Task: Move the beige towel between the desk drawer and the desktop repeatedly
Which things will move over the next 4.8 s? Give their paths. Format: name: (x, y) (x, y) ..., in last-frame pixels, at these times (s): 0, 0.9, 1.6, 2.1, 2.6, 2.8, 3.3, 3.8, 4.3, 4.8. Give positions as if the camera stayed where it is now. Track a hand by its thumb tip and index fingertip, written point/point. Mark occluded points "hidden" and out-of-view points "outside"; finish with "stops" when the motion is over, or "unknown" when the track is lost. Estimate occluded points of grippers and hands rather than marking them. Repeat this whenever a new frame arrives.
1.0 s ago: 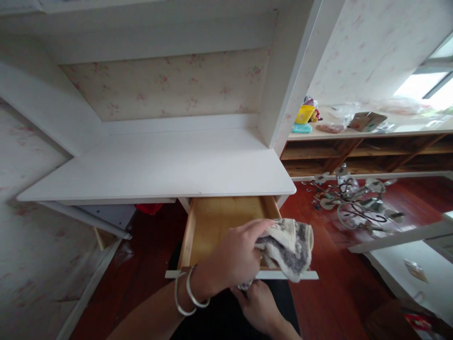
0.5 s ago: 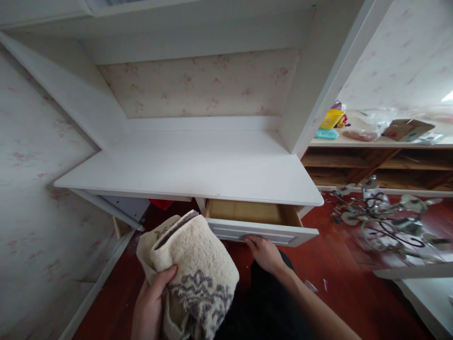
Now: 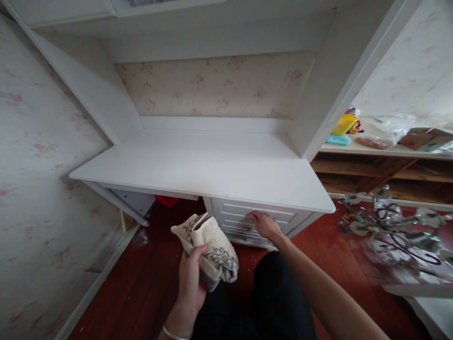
beige patterned towel: (210, 247) (232, 212) (314, 225) (293, 230) (244, 224) (234, 219) (216, 210) (235, 163) (233, 169) (230, 169)
white-fronted wooden drawer: (255, 216) (262, 206) stops
left hand: (206, 245)/(200, 236) (234, 207)/(227, 201) (309, 213)/(300, 208) (287, 220)/(282, 217) (241, 218)/(234, 214) (229, 212)/(222, 207) (211, 203)/(203, 198) (224, 179)/(238, 172) (225, 180)/(239, 173) (193, 171)/(192, 166)
right hand: (252, 216)/(250, 218) (326, 189)/(323, 193) (326, 188)/(322, 193) (326, 188)/(324, 195) (325, 188)/(324, 195) (325, 188)/(325, 195) (325, 187)/(325, 196) (325, 187)/(325, 196) (321, 188)/(321, 195) (323, 185)/(320, 193)

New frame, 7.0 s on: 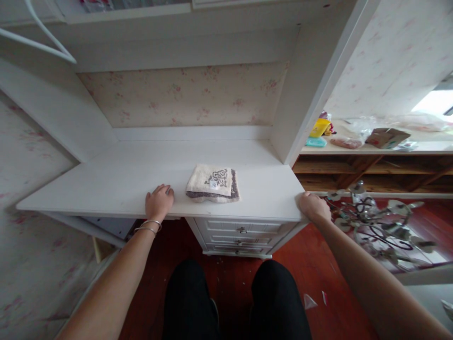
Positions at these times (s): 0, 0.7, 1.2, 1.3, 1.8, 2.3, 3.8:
white-fronted wooden drawer: (242, 228) (242, 228) (242, 228) (242, 228) (242, 228) (242, 228) (246, 236)

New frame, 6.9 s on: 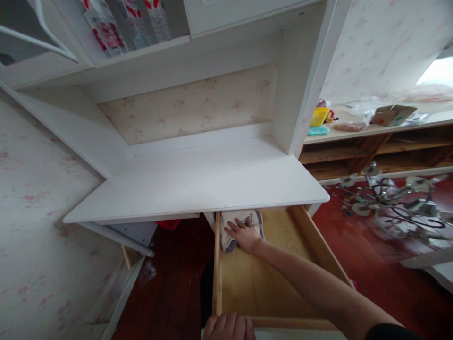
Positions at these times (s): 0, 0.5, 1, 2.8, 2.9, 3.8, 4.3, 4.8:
beige patterned towel: (242, 228) (276, 226) (296, 282) (231, 237) (232, 237) (238, 237) (243, 237) (289, 227)
right hand: (237, 242)/(223, 230) (294, 237)/(271, 226) (319, 296)/(299, 291) (232, 223)/(230, 226) unknown

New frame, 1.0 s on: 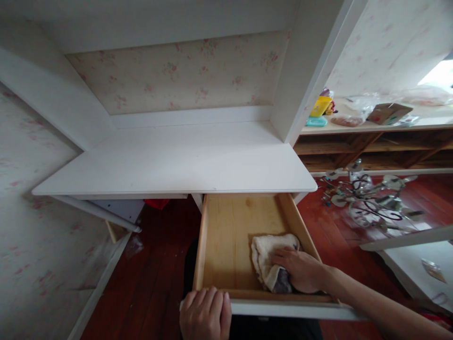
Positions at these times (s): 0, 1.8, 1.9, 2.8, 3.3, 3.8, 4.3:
beige patterned towel: (274, 261) (217, 219) (218, 219) (225, 220) (229, 220) (274, 213) hidden
right hand: (293, 273)/(276, 269) (220, 206)/(218, 208) unknown

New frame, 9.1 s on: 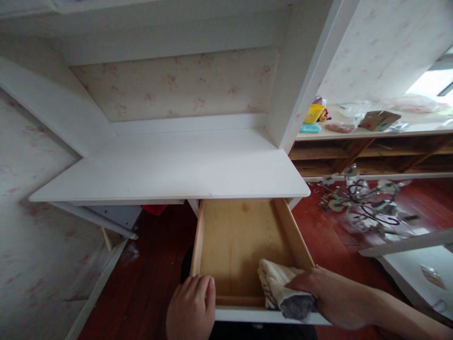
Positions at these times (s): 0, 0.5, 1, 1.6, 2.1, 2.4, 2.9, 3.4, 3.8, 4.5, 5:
beige patterned towel: (285, 288) (311, 259) (291, 238) (275, 212) (269, 213) (270, 209) (329, 235) (284, 244) (261, 218) (268, 208) (222, 209)
white-fronted wooden drawer: (248, 257) (248, 257) (248, 257) (248, 257) (253, 254) (251, 242) (240, 213) (235, 205) stops
left hand: (209, 281)/(210, 287) (208, 283)/(210, 292) (209, 285)/(210, 296) (205, 285)/(208, 299) (206, 271)/(208, 284) (209, 254)/(211, 256) (222, 217)/(220, 201) (222, 198)/(222, 186) (193, 181)/(191, 175) stops
right hand: (315, 308)/(300, 315) (351, 296)/(297, 262) (295, 255)/(272, 244) (272, 211)/(261, 208) (290, 218)/(269, 202) (284, 206)/(271, 194) (322, 207)/(303, 218) (287, 238)/(281, 232) (264, 212)/(265, 210) (270, 204)/(272, 196) (228, 202)/(228, 195)

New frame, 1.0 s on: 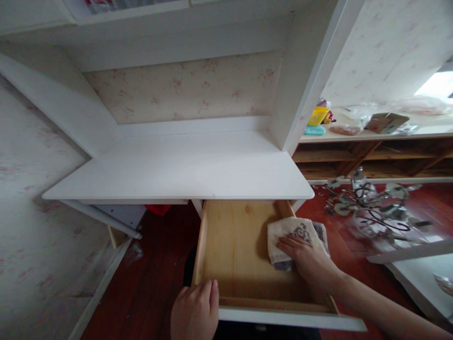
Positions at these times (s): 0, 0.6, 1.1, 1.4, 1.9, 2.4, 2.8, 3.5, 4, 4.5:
beige patterned towel: (294, 240) (278, 213) (272, 215) (274, 210) (333, 236) (287, 245) (265, 220) (272, 209) (226, 209) (214, 219)
white-fronted wooden drawer: (256, 261) (256, 261) (256, 255) (254, 243) (243, 214) (239, 206) stops
left hand: (212, 284)/(213, 295) (209, 283)/(211, 297) (210, 270)/(212, 283) (213, 253)/(214, 256) (225, 217)/(224, 202) (225, 199)/(226, 187) (198, 182)/(195, 176) stops
right hand: (299, 257)/(275, 246) (276, 213)/(264, 209) (294, 219)/(273, 203) (287, 207)/(274, 195) (325, 208)/(306, 219) (290, 240)/(285, 234) (267, 214)/(268, 212) (274, 205)/(276, 197) (232, 203)/(231, 196) (217, 209)/(216, 205)

